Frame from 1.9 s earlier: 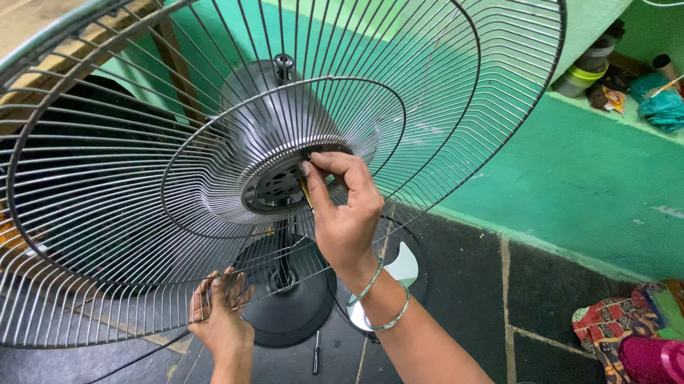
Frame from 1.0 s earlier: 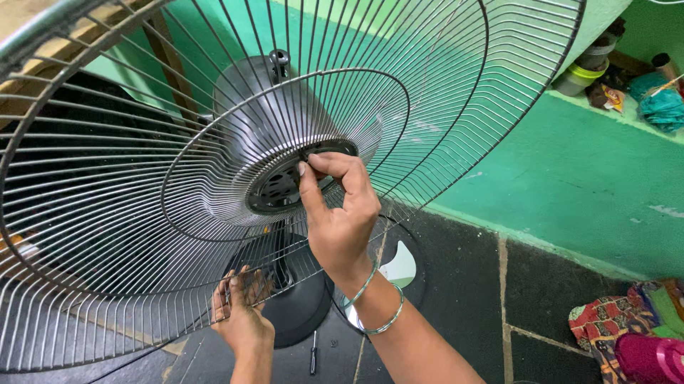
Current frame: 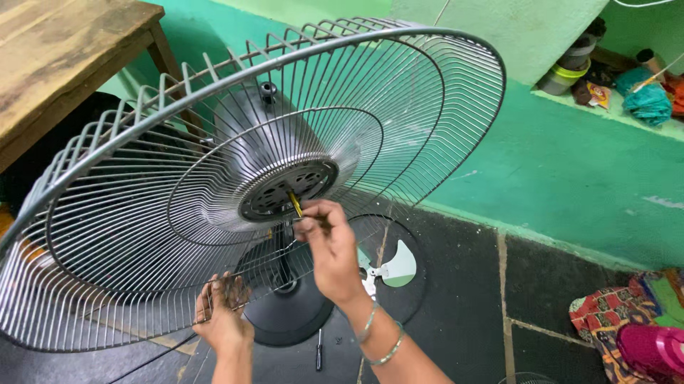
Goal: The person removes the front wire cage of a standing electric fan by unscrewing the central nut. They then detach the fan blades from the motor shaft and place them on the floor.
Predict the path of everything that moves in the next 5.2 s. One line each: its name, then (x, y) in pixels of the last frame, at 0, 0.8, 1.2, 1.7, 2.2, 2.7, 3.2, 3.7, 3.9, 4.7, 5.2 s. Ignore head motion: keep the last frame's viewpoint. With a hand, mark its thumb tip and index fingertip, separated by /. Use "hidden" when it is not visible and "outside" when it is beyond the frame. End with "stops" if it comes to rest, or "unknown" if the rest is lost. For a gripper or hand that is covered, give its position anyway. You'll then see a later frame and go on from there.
round wire fan cage: (273, 183) (276, 171) (276, 153) (285, 146) (262, 138) (248, 129) (252, 131) (264, 171) (266, 170) (269, 210) (272, 200)
small metal screw: (298, 219) (287, 210) (286, 211) (281, 219) (276, 228) (268, 223) (260, 219) stops
left hand: (217, 283)/(217, 278) (203, 271)/(204, 266) (206, 255)/(205, 252) (205, 238)/(204, 235) (210, 248)/(211, 244) (213, 246)/(213, 242) (213, 245)/(214, 243) (215, 243)/(213, 241) (217, 244)/(217, 245) (296, 245)/(262, 235) (294, 197)/(267, 187)
right hand: (309, 221)/(305, 214) (296, 213)/(295, 207) (294, 215)/(294, 207) (298, 220)/(290, 213) (281, 225)/(280, 219) (281, 229)/(282, 225) (271, 215)/(270, 213) (275, 219)/(278, 223) (273, 217)/(276, 218) stops

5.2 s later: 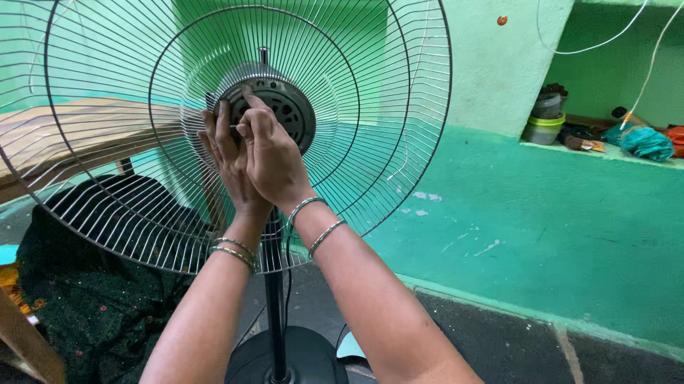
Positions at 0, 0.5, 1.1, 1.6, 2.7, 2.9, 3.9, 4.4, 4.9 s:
round wire fan cage: (249, 115) (251, 115) (244, 124) (240, 129) (248, 141) (248, 141) (252, 120) (243, 112) (242, 119)
left hand: (276, 136)/(247, 109) (269, 128)/(244, 110) (267, 123)/(251, 110) (281, 127)/(274, 128) (281, 138)/(277, 139) (281, 139)/(278, 140) (276, 133)/(276, 136) (265, 134)/(272, 133) (269, 136)/(270, 133)
right hand: (249, 131)/(250, 121) (249, 128)/(252, 121) (254, 124)/(255, 114) (277, 112)/(274, 113) (351, 137)/(351, 142) (359, 109)/(375, 112) unknown

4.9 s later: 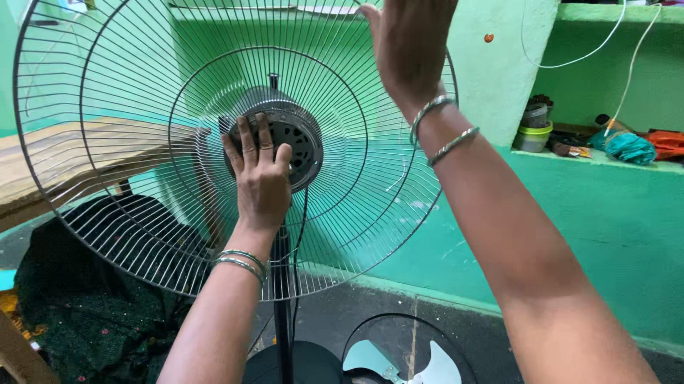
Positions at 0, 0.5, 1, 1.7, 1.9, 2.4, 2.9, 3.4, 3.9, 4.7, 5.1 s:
right hand: (365, 16)/outside (298, 259)/(306, 268) (307, 267)/(284, 272) (346, 238)/(324, 247) (347, 236)/(325, 246) (342, 239)/(320, 248) (332, 244)/(309, 254) (336, 238)/(312, 249) (335, 243)/(310, 252) (330, 247)/(315, 259) (335, 298)/(333, 293)

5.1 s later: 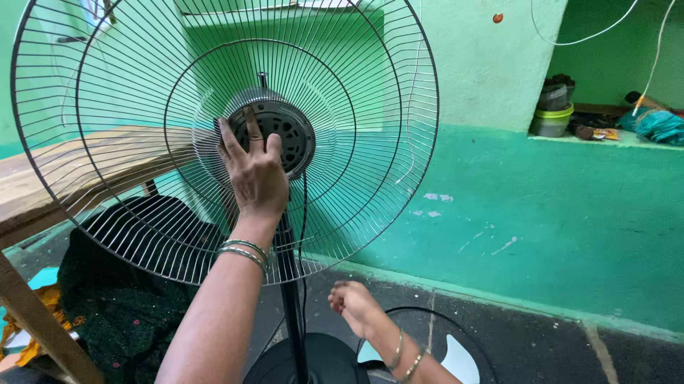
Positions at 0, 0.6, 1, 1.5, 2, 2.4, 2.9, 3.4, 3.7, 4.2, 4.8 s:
round wire fan cage: (252, 135) (249, 136) (247, 134) (245, 138) stops
small metal screw: hidden hidden (277, 111) (257, 107) hidden hidden hidden hidden hidden (249, 110) hidden
left hand: (267, 148)/(272, 146) (266, 152)/(272, 145) (263, 153)/(269, 137) (265, 153)/(266, 128) (266, 152)/(266, 126) (266, 150)/(265, 127) (265, 149)/(263, 127) (271, 147)/(255, 115) stops
right hand: (333, 289)/(331, 284) (321, 210)/(313, 200) (284, 116)/(282, 107) (263, 109)/(266, 102) (259, 104)/(265, 97) (247, 100)/(266, 100) (250, 105)/(260, 104) (246, 107)/(260, 105) (246, 106)/(264, 112) (249, 114)/(254, 108) (247, 104)/(257, 103)

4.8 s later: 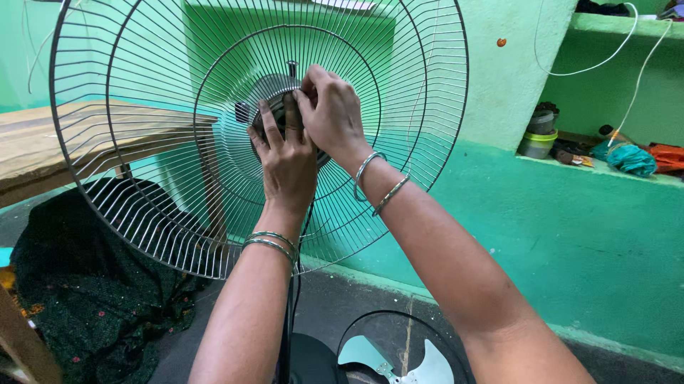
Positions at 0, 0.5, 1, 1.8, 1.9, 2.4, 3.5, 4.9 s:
left hand: (306, 142)/(299, 108) (304, 138)/(300, 122) (310, 140)/(300, 115) (305, 137)/(303, 118) (305, 138)/(302, 122) (306, 139)/(301, 121) (315, 142)/(300, 106) (312, 140)/(299, 104)
right hand: (297, 92)/(307, 93) (301, 96)/(309, 95) (309, 103)/(304, 100) (309, 101)/(311, 94) (311, 102)/(313, 92) (307, 100)/(309, 94) (301, 99)/(301, 94) (294, 102)/(302, 98)

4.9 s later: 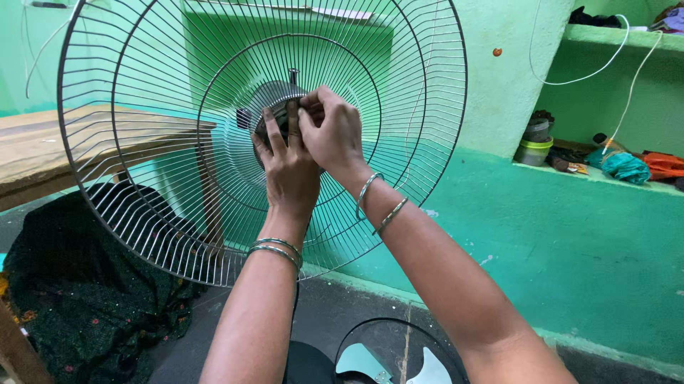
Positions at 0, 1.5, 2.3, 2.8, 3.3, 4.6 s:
left hand: (314, 147)/(302, 111) (313, 145)/(302, 114) (317, 147)/(303, 126) (312, 147)/(303, 116) stops

